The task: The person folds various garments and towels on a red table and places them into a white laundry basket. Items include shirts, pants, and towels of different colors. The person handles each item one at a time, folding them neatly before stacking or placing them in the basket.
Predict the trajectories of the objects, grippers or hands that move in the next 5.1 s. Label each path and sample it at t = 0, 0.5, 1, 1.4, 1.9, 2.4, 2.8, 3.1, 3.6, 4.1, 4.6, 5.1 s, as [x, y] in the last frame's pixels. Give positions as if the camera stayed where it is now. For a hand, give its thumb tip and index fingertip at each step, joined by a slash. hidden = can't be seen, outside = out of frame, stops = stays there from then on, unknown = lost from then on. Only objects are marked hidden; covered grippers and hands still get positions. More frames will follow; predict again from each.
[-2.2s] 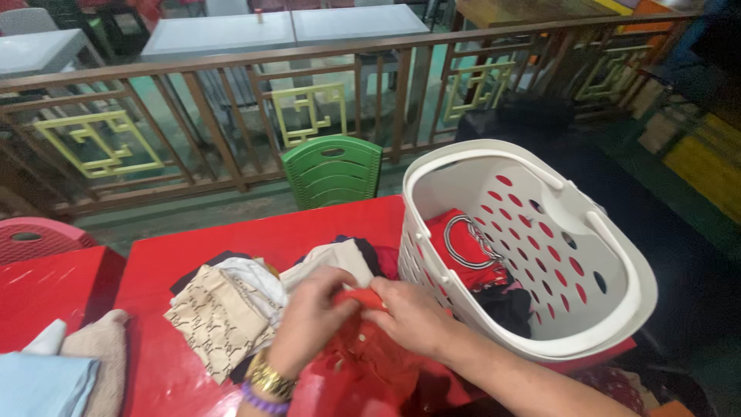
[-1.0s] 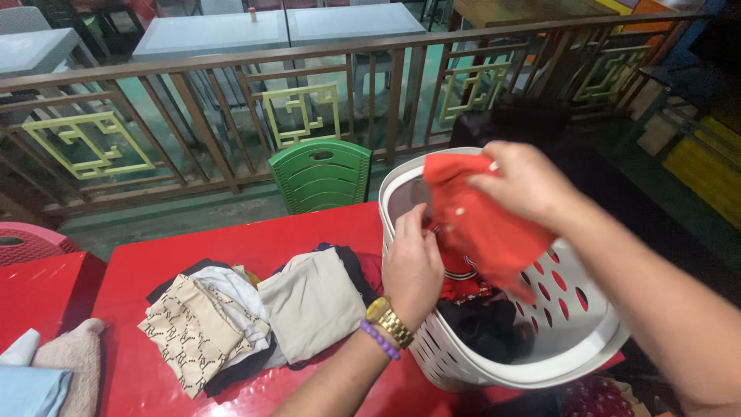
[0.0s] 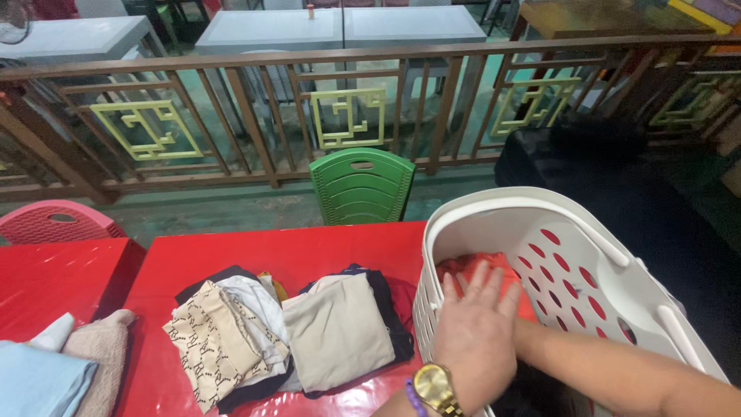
orange buttoned shirt: [492, 284] [486, 282] [492, 308] stops
plain cream garment: [338, 330] [338, 330] [338, 330] [338, 330] [321, 324] [354, 355] [561, 306] [567, 312] [560, 333] [540, 392] [554, 400] [551, 396]
left hand: [504, 336]/[509, 282] [495, 326]/[493, 296] [390, 333]/[381, 292] [360, 353]/[359, 314] [309, 302]/[329, 298] [306, 312]/[321, 280] [499, 286]/[511, 266] [503, 293]/[514, 262] [496, 302]/[508, 289] [496, 328]/[498, 321] [530, 322]/[523, 317] [529, 318]/[520, 315]
right hand: [461, 329]/[451, 312] [467, 320]/[452, 309] [445, 335]/[436, 294] [367, 364]/[369, 334] [375, 338]/[381, 321] [413, 351]/[418, 303] [587, 292]/[581, 269] [598, 310]/[591, 286] [586, 326]/[588, 303] [574, 394]/[559, 338] [515, 390]/[519, 339] [500, 392]/[495, 373]

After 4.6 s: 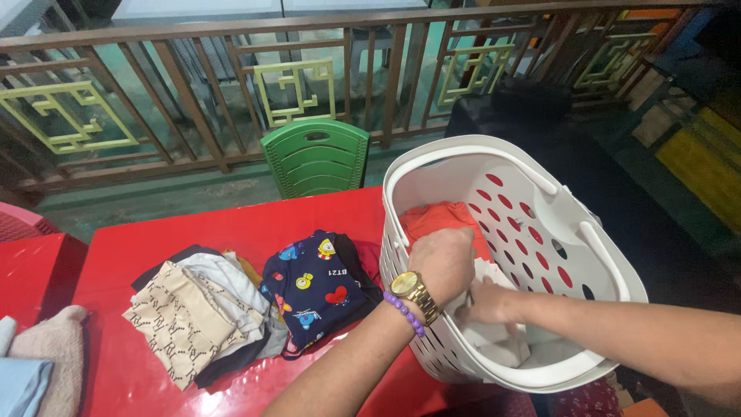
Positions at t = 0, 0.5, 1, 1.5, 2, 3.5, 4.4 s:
plain cream garment: [492, 319] [493, 322] [504, 216] [430, 220] [422, 223] [459, 277] [459, 277]
navy cartoon-print garment: [315, 287] [315, 287] [315, 287] [315, 287] [315, 287] [315, 287] [328, 313]
left hand: [468, 255]/[462, 252] [466, 251]/[459, 250] [460, 244]/[455, 248] [451, 246]/[449, 241] [457, 226]/[455, 224] [325, 309]/[314, 278] [289, 299]/[316, 274]
right hand: [462, 321]/[465, 280] [452, 327]/[448, 313] [501, 202]/[500, 184] [420, 265]/[408, 242] [418, 253]/[400, 231] [330, 288]/[326, 293] [337, 284]/[319, 270]

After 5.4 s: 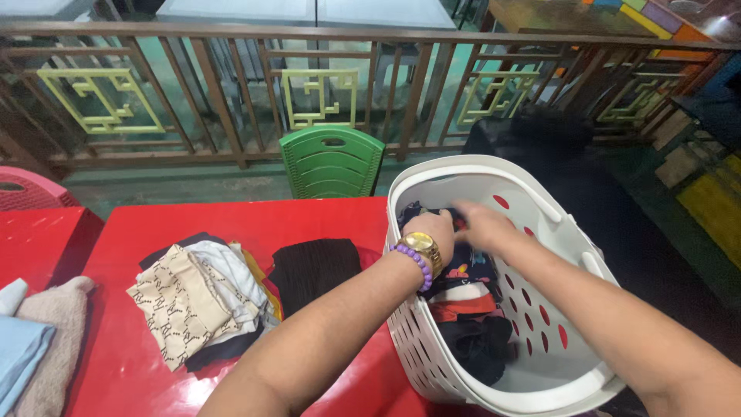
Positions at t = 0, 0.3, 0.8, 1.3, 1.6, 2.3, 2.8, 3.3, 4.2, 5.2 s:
navy cartoon-print garment: [461, 255] [454, 241] [448, 242] [435, 248] [435, 248] [435, 248] [435, 248] [435, 248] [435, 248] hidden
black ribbed garment: [315, 271] [315, 271] [315, 271] [315, 271] [315, 271] [315, 271] [266, 279] [302, 327] [260, 336] [465, 247]
left hand: [441, 237]/[439, 224] [445, 259]/[444, 252] [447, 264]/[445, 258] [443, 207]/[440, 185] [330, 259]/[324, 250] [323, 310]/[321, 287] [326, 326]/[323, 301] [323, 308]/[309, 289] [296, 303]/[330, 304] [440, 221]/[431, 195]
right hand: [451, 237]/[453, 203] [434, 276]/[427, 250] [434, 283]/[425, 258] [443, 251]/[441, 234] [408, 255]/[400, 228] [328, 310]/[337, 308] [336, 303]/[341, 299] [357, 346]/[357, 327] [335, 324]/[339, 270] [484, 238]/[486, 201]

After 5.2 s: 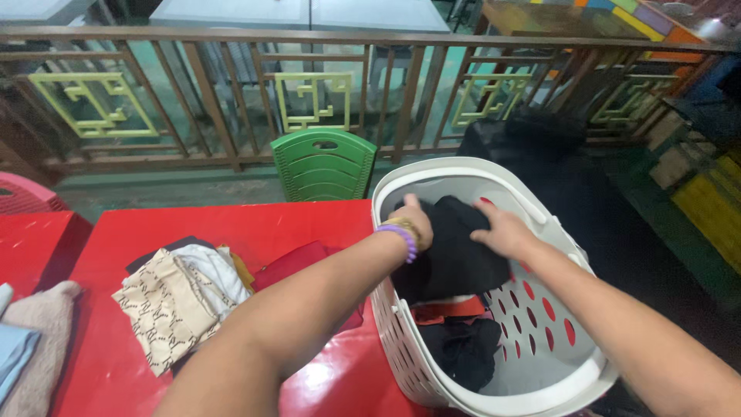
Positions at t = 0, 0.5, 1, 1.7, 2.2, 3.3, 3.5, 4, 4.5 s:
black ribbed garment: [452, 249] [440, 272] [437, 276] [435, 276] [425, 274] [438, 267] stops
dark red buttoned garment: [295, 272] [295, 272] [295, 272] [295, 272] [295, 272] [302, 299] [304, 295] [281, 310] [229, 319]
left hand: [429, 222]/[419, 197] [426, 260]/[427, 237] [432, 269]/[432, 250] [434, 273]/[433, 257] [434, 262]/[435, 242] [293, 353]/[270, 334] [303, 344]/[304, 359] [292, 314]/[296, 298] [236, 308]/[256, 284]
right hand: [473, 238]/[474, 201] [453, 291]/[433, 241] [446, 299]/[427, 245] [434, 309]/[412, 281] [440, 300]/[428, 267] [330, 318]/[362, 300] [331, 315]/[333, 312] [328, 326]/[320, 329] [323, 292]/[288, 295]

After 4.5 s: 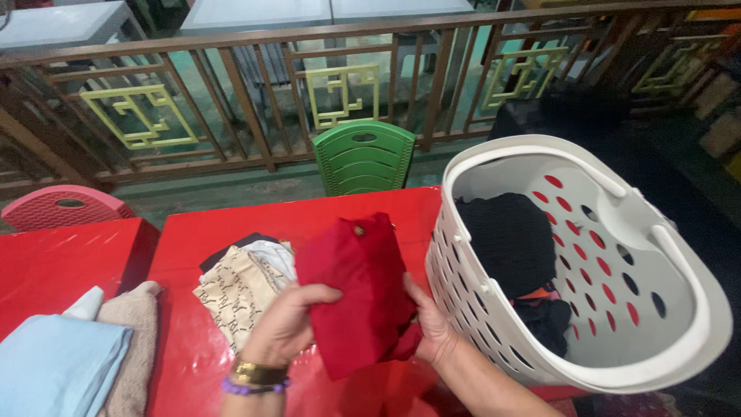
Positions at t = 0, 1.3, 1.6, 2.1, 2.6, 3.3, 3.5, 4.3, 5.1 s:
dark red buttoned garment: [357, 295] [525, 226] [513, 238] [520, 242] [515, 249] [494, 237] stops
beige monogram shorts: [237, 292] [237, 292] [237, 292] [237, 292] [237, 292] [237, 292] [232, 293] [274, 312] [320, 331]
white elastic-waist shorts: [273, 259] [273, 259] [273, 259] [273, 259] [273, 259] [273, 259] [273, 277] [293, 275] [343, 298]
stack of dark, grey and mustard garments: [237, 248] [237, 248] [237, 248] [237, 248] [237, 248] [237, 248] [262, 338] [289, 363] [348, 391]
left hand: [333, 292]/[345, 269] [508, 242]/[501, 218] [500, 246]/[495, 226] [512, 253]/[510, 235] [504, 256]/[511, 224] [227, 298]/[201, 314] [238, 304]/[239, 308] [291, 333]/[292, 321] [334, 356]/[300, 352]
right hand: [405, 276]/[368, 280] [521, 248]/[511, 202] [508, 259]/[487, 218] [507, 256]/[484, 226] [500, 254]/[480, 211] [469, 236]/[453, 200] [420, 285]/[402, 238] [311, 343]/[301, 304] [356, 354]/[338, 324]

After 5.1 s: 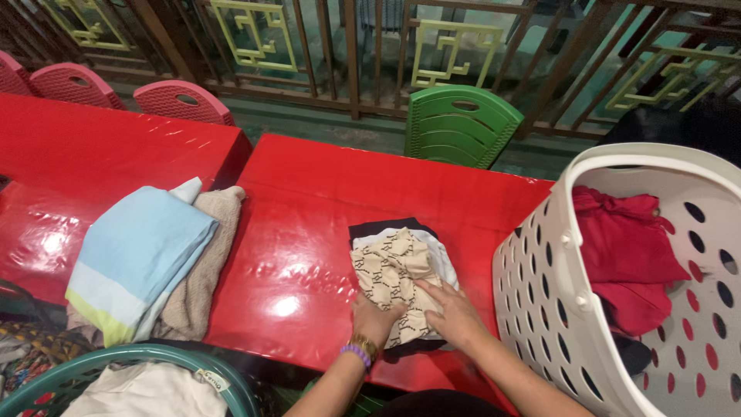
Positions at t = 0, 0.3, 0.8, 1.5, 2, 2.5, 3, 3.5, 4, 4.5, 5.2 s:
beige monogram shorts: [396, 281] [400, 284] [414, 277] [451, 310] [694, 271] [705, 368] [644, 354] stops
white elastic-waist shorts: [433, 257] [405, 270] [405, 270] [405, 270] [405, 270] [405, 270] [405, 270] [405, 270] [411, 282] [417, 278] [469, 305]
stack of dark, grey and mustard garments: [411, 344] [401, 234] stops
left hand: [402, 308]/[369, 293] [392, 300]/[373, 298] [427, 302]/[431, 289] [414, 294]/[438, 288] [627, 244]/[604, 171] [654, 325]/[660, 310] [679, 278]/[703, 265] [427, 320]/[413, 269] [393, 304]/[365, 289] [411, 307]/[410, 310] [416, 292]/[449, 304]
right hand: [429, 314]/[418, 280] [434, 316]/[438, 278] [464, 287]/[444, 291] [490, 324]/[458, 287] outside [733, 368]/[736, 354] outside [493, 327]/[483, 304] [442, 333]/[438, 331] [434, 316]/[427, 341] [505, 311]/[487, 272]

